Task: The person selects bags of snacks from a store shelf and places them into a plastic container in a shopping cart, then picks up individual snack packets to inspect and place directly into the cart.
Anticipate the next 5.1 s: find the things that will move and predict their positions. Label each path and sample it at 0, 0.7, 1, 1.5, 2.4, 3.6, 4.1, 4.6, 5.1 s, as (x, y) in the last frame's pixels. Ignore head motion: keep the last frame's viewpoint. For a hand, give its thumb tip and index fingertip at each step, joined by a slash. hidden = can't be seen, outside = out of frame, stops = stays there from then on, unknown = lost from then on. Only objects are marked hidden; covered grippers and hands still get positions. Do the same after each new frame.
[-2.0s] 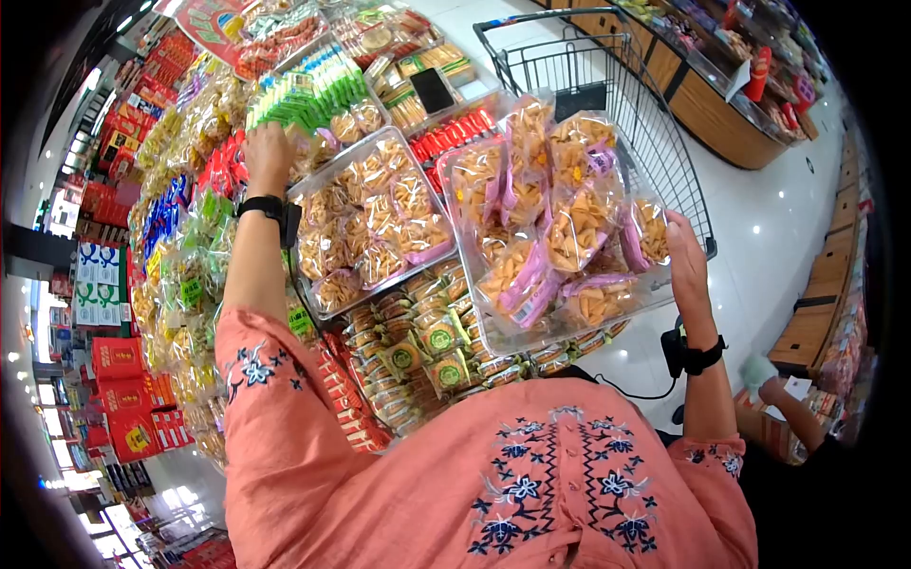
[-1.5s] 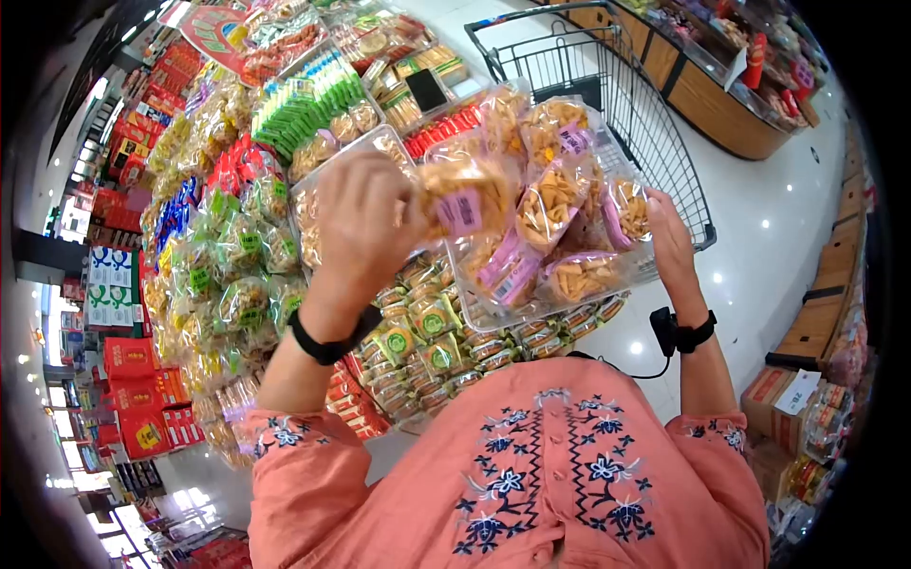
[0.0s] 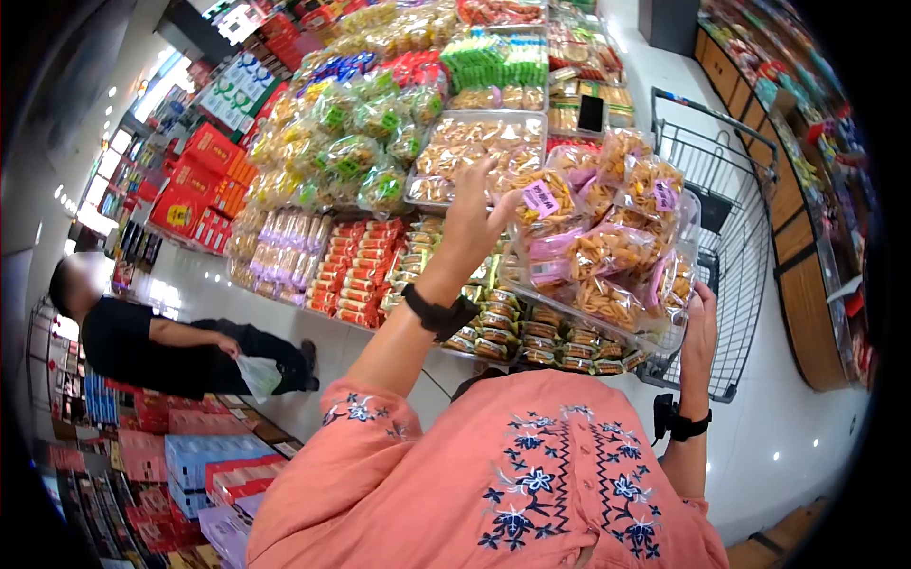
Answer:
purple-label bag of fried snacks: (541, 201) (560, 207) (553, 208) (556, 209) (556, 209) (559, 211) (555, 211) (561, 209) hidden
purple-label bag of fried snacks: (622, 154) (620, 150) (608, 140) (556, 129) (556, 129) (635, 162) (634, 160) (614, 159) (603, 146)
green-label bag of snacks: (352, 156) (352, 156) (352, 156) (352, 156) (346, 128) (445, 231) (456, 230) stops
left hand: (515, 196)/(492, 158) (548, 225)/(547, 188) (438, 173)/(425, 158) (317, 122)/(296, 113) (335, 140)/(327, 131) (430, 209)/(433, 202) (550, 153)/(544, 141) (635, 164)/(635, 151) (628, 192)/(626, 176)
right hand: (700, 299)/(695, 281) (692, 300)/(689, 285) (696, 300)/(691, 289) (723, 310)/(721, 299) (696, 296)/(708, 289) (695, 294)/(694, 293) (694, 278)/(691, 286) stops

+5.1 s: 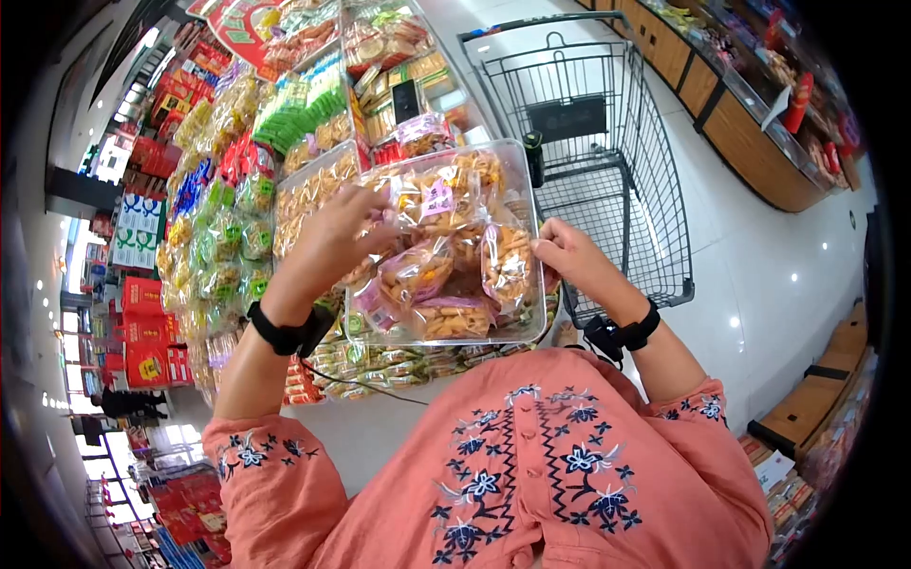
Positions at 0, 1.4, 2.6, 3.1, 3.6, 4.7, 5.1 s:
clear plastic tray of snack bags: (444, 249) (597, 200) (607, 231) (600, 241) (601, 246) (603, 239) (609, 245)
purple-label bag of fried snacks: hidden hidden (579, 226) (580, 238) (584, 248) stops
purple-label bag of fried snacks: (424, 135) (424, 135) (424, 135) (424, 135) (424, 135) (425, 129) (474, 111)
left hand: (386, 223)/(381, 204) (487, 162)/(476, 178) (583, 183)/(576, 206) (587, 207)/(584, 229) (598, 217)/(590, 238) (447, 137)/(412, 122) (481, 100)/(471, 106)
right hand: (534, 243)/(541, 251) (691, 156)/(676, 145) (657, 212)/(655, 233) (651, 222)/(655, 242) (647, 230)/(658, 245) (654, 248)/(653, 247) (659, 209)/(651, 212)

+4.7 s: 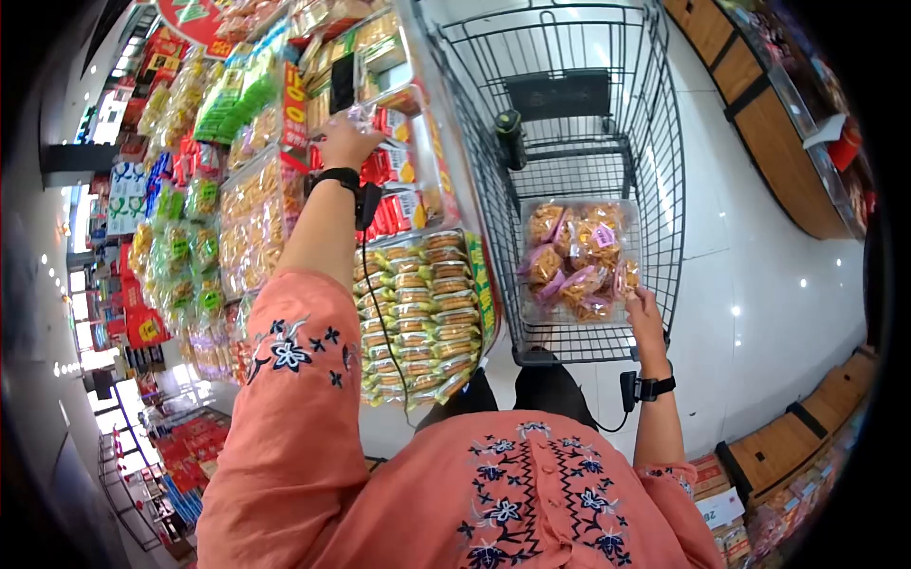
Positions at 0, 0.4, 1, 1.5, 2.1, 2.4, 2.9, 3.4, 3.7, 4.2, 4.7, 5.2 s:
purple-label bag of fried snacks: (356, 125) (385, 128) (561, 258) (568, 305) hidden hidden hidden hidden hidden hidden hidden hidden
small green and yellow cake packet: hidden hidden hidden hidden (411, 338) (411, 338) (411, 338) (411, 341) (414, 345) (416, 356) (354, 430) (293, 449)
left hand: (381, 135)/(341, 118) (382, 120)/(384, 116) (518, 349)/(505, 283) (351, 443)/(336, 415) (366, 485)/(365, 480) (379, 465)/(383, 462) (409, 421)/(414, 419) (415, 418)/(417, 415) (415, 418)/(416, 415) (420, 419)/(420, 417) (363, 454)/(358, 447) (292, 464)/(289, 452)
right hand: (630, 296)/(632, 288) (638, 274)/(631, 265) (586, 280)/(588, 257) (568, 323)/(568, 310) (411, 448)/(416, 445) (404, 423)/(409, 420) (405, 370)/(403, 359) (420, 347)/(409, 335) (418, 351)/(413, 338) (418, 365)/(418, 351) (353, 441)/(356, 430) (286, 455)/(295, 447)

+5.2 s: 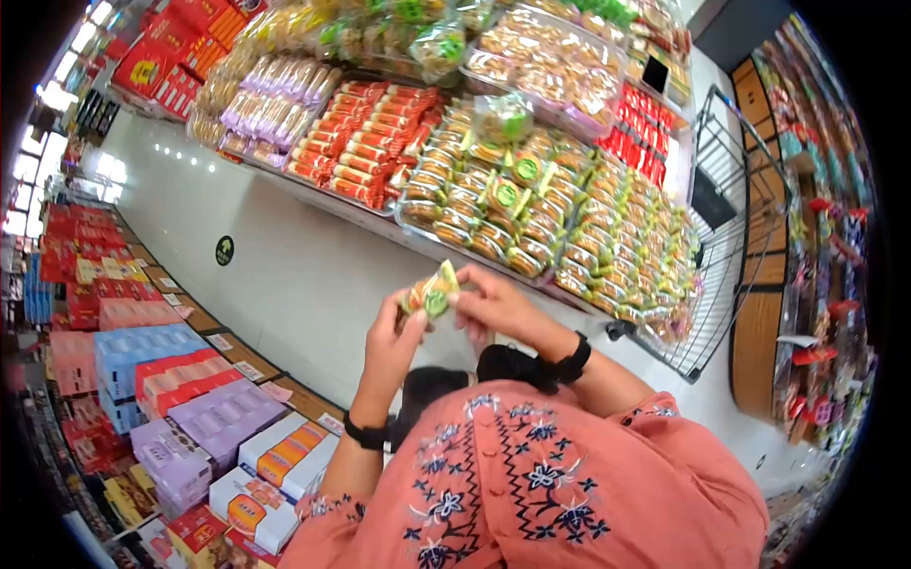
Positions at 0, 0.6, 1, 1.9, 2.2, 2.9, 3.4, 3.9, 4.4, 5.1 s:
green-label bag of snacks: (503, 117) (503, 117) (503, 117) (515, 105) (491, 105) (514, 115) (581, 137) (683, 220) (712, 320) (661, 302)
small green and yellow cake packet: (431, 294) (559, 219) (552, 198) stops
green-label bag of snacks: (438, 50) (438, 50) (438, 50) (438, 43) (448, 55) (481, 69) (552, 94) (673, 173) (729, 288) (680, 290)
green-label bag of snacks: hidden (419, 2) (419, 2) (419, 2) (419, 2) (419, 2) (427, 4) outside (566, 106) (642, 205)
left hand: (426, 318)/(420, 295) (488, 174)/(474, 151) (465, 79)/(451, 62) (408, 32)/(409, 21) (405, 31)/(412, 27) (434, 25)/(439, 11) outside outside (579, 91)/(574, 85) (656, 198)/(651, 184)
right hand: (452, 296)/(450, 292) (574, 223)/(574, 217) (563, 206)/(580, 193) (488, 101)/(489, 92) (503, 80)/(512, 80) (527, 69)/(529, 67) (603, 102)/(605, 103) (710, 204)/(710, 202) (740, 310)/(738, 312) (685, 306)/(685, 306)

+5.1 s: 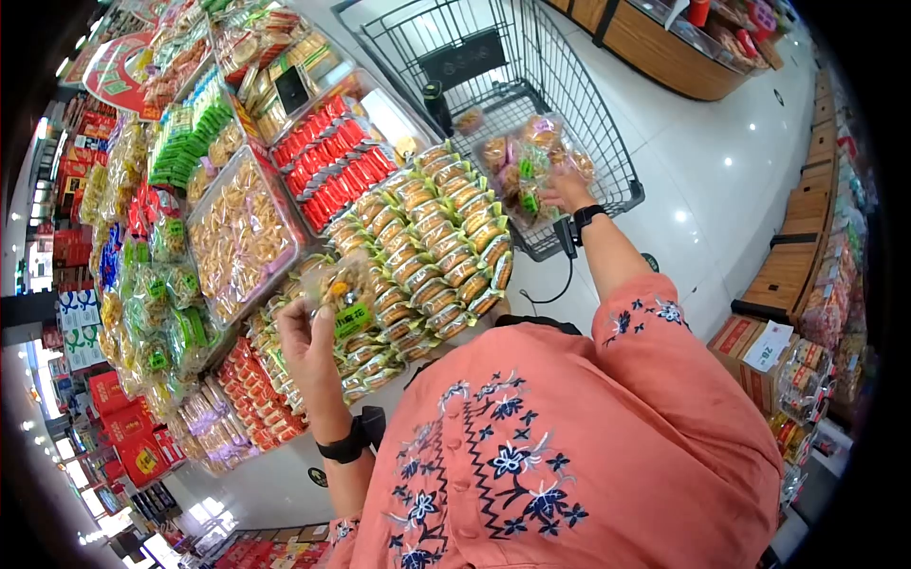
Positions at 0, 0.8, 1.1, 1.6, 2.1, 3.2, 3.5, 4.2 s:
green-label bag of snacks: (343, 296) (569, 164) (571, 173) (570, 186) (570, 186) (570, 186) (570, 186) hidden
green-label bag of snacks: hidden hidden hidden (139, 316) (143, 305) (213, 343) (377, 310) (597, 203)
green-label bag of snacks: hidden hidden hidden hidden hidden (248, 247) (369, 256) (504, 205)
left hand: (323, 311)/(312, 301) (377, 258)/(380, 243) (280, 321)/(282, 309) (173, 348)/(160, 347) (148, 316)/(139, 321) (201, 356)/(193, 354) (335, 346)/(327, 341) (510, 206)/(502, 205)
right hand: (548, 174)/(552, 166) (576, 155)/(573, 154) (598, 162)/(581, 166) (594, 176)/(592, 186) (615, 209)/(608, 215) (369, 273)/(368, 227) (434, 249)/(388, 248) (638, 183)/(602, 172)

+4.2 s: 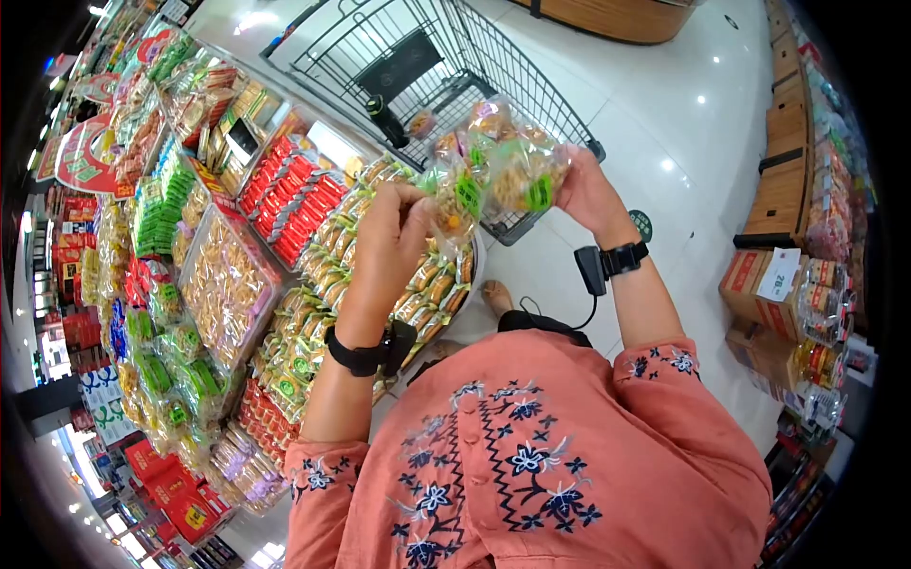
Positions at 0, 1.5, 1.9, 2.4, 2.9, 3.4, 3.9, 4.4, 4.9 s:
green-label bag of snacks: (528, 174) (528, 155) (519, 161) (520, 179) stops
green-label bag of snacks: (455, 199) (489, 184) stops
left hand: (429, 202)/(423, 203) (467, 255)/(455, 229) (360, 307)/(344, 291) (201, 401)/(193, 400) (165, 422)/(151, 431) (157, 394)/(153, 406) (149, 397)/(148, 401) (152, 399)/(152, 398) (154, 413)/(153, 415)
right hand: (568, 141)/(530, 141) (526, 173)/(541, 134) (516, 186)/(529, 146) (497, 158)/(505, 136) (384, 236)/(383, 201) (364, 299)/(364, 265) (368, 319)/(370, 288) (362, 332)/(357, 305) (340, 350)/(333, 320)

